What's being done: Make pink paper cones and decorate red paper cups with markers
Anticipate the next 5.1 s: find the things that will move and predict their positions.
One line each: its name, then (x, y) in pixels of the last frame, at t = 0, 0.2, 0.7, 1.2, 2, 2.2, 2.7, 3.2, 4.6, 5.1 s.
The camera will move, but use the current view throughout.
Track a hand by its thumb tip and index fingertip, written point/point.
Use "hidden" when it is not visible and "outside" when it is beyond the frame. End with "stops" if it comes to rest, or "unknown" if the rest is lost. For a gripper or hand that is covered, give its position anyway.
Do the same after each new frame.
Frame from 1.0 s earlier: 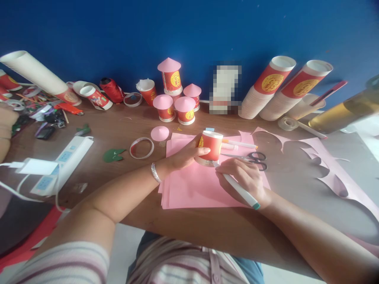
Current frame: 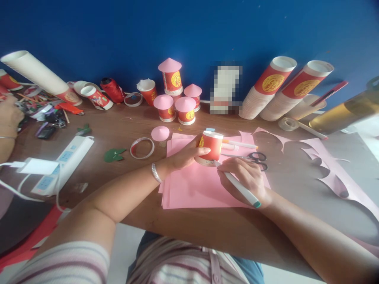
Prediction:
left hand: (214, 149)/(226, 139) (214, 149)/(225, 140) (213, 151)/(218, 142) (213, 150)/(221, 138) (214, 150)/(223, 139) (214, 151)/(220, 141) (214, 150)/(222, 141) (215, 151)/(214, 145) (214, 148)/(221, 136) (212, 148)/(217, 140)

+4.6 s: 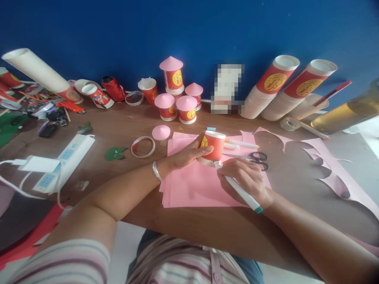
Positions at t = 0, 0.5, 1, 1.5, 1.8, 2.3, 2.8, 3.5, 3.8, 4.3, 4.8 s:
left hand: (215, 147)/(222, 136) (213, 147)/(218, 139) (216, 148)/(222, 139) (217, 149)/(223, 137) (216, 149)/(222, 138) (215, 147)/(219, 139) (213, 144)/(218, 141) (210, 143)/(217, 142) (210, 144)/(217, 145) (209, 140)/(215, 137) (213, 142)/(216, 140)

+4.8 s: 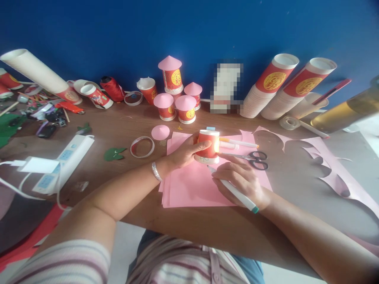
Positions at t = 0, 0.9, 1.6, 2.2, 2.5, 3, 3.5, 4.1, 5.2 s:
left hand: (212, 142)/(215, 139) (212, 145)/(215, 139) (213, 145)/(215, 144) (213, 146)/(213, 145) (213, 146)/(214, 144) (213, 146)/(216, 144) (216, 148)/(219, 146) stops
right hand: (217, 175)/(214, 182) (221, 168)/(218, 172) (219, 168)/(218, 173) (220, 170)/(216, 174) (220, 169)/(215, 173) (219, 170)/(215, 173) (220, 170)/(218, 178) (221, 170)/(217, 176) (220, 169)/(217, 175)

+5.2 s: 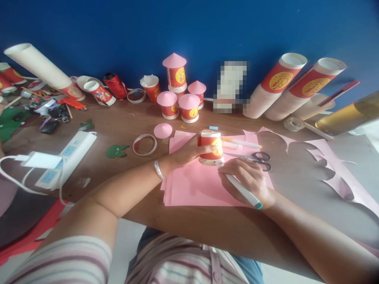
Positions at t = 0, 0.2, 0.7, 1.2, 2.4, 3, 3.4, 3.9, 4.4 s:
left hand: (221, 147)/(220, 141) (220, 147)/(217, 143) (220, 148)/(218, 143) (224, 147)/(226, 147) (223, 148)/(220, 145) (223, 148)/(221, 144) (222, 149)/(224, 148) (221, 149)/(224, 144) (221, 148)/(223, 145)

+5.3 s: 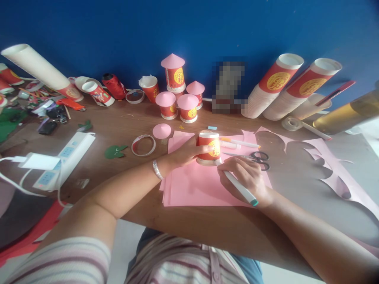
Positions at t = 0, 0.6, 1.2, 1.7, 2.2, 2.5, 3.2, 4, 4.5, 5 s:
right hand: (224, 167)/(221, 174) (227, 168)/(224, 175) (225, 169)/(220, 175) (224, 168)/(221, 176) (223, 171)/(219, 177) (222, 169)/(220, 176) (221, 170)/(219, 177) (221, 168)/(218, 175) (222, 168)/(218, 175) (220, 169)/(213, 171)

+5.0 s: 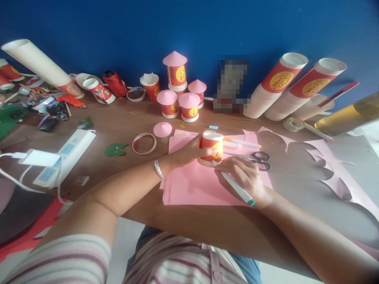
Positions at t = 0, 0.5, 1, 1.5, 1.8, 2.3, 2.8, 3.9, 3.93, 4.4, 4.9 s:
white marker with green end: (235, 185) (238, 183) (239, 185) (238, 186) (238, 185) (238, 183) (240, 182) (237, 192) (237, 192) (237, 192) (235, 194)
left hand: (222, 151)/(221, 149) (221, 153)/(219, 149) (221, 153)/(220, 152) (220, 151)/(221, 150) (222, 149)/(221, 150) (221, 150)/(220, 150) (219, 150)/(222, 147) (216, 145)/(215, 143) (216, 145)/(215, 143) (215, 141)/(217, 133) (218, 145)/(216, 142)
right hand: (221, 169)/(214, 171) (223, 166)/(217, 170) (224, 166)/(221, 173) (224, 166)/(221, 173) (224, 166)/(220, 172) (223, 166)/(218, 169) (225, 163)/(220, 167) (220, 175)/(216, 182) stops

